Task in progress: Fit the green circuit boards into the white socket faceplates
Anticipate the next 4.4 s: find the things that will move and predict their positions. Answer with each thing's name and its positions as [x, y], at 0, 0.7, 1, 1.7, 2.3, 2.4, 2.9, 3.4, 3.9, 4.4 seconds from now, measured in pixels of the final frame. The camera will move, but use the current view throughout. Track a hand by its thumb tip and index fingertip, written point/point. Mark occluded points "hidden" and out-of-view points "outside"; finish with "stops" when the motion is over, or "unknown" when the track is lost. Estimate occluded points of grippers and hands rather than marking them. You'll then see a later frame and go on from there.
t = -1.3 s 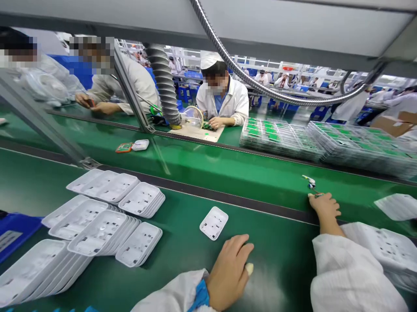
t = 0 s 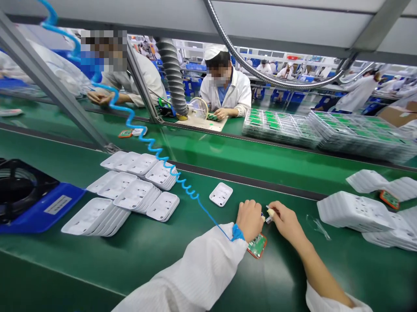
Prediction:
green circuit board in orange frame with wired module: [257, 245] [251, 250] [250, 254] [239, 244] [257, 239] [257, 240] [256, 241] [270, 220] [270, 221] hidden
white socket faceplate: [221, 194] [221, 194] [221, 194] [223, 194] [246, 216] [245, 216] [245, 220] [246, 219] [246, 220] [243, 216]
left hand: [261, 217]/[259, 214] [258, 226]/[262, 223] [256, 227]/[261, 227] [218, 190]/[218, 189] [237, 216]/[245, 200] [239, 216]/[246, 202] [239, 212]/[244, 207] [241, 208]/[245, 207] [240, 209]/[245, 207] [236, 208]/[241, 204]
right hand: [272, 211]/[269, 211] [270, 222]/[266, 225] [269, 224]/[264, 228] [255, 218]/[261, 221] [257, 215]/[249, 208] [256, 216]/[248, 210] [252, 215]/[250, 212] [249, 218]/[246, 219] [248, 219]/[246, 222] [247, 221]/[246, 217]

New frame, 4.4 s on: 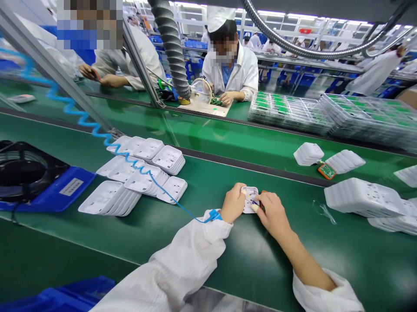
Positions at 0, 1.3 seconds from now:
white socket faceplate: [250, 199] [242, 139]
left hand: [243, 192]/[248, 188] [235, 181]/[232, 168]
right hand: [254, 204]/[252, 201] [248, 145]/[255, 137]

